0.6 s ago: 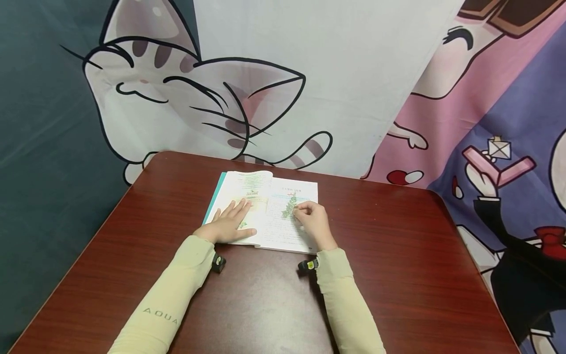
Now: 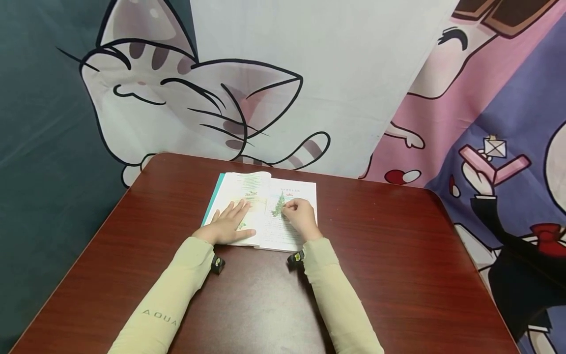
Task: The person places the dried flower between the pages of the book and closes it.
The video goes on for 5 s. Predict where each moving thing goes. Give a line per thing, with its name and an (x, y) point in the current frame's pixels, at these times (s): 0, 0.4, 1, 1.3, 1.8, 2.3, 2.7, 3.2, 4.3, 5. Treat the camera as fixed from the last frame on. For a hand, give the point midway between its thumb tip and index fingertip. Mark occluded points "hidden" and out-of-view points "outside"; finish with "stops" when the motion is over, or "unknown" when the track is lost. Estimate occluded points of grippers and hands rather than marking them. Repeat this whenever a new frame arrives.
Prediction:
right hand: (284, 211) (282, 211) (282, 209) (284, 208) (280, 217) (262, 228) (252, 231) (255, 228) stops

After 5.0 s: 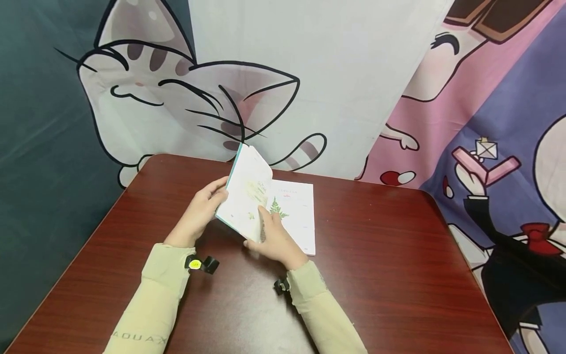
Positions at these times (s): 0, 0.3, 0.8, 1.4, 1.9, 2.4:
illustrated paperback book: (266, 205) (269, 203) (281, 209) (287, 210) stops
left hand: (226, 183) (238, 185) (268, 206) (282, 214) (286, 220) (287, 226)
right hand: (250, 225) (256, 217) (288, 194) (309, 199) (305, 216) (303, 222)

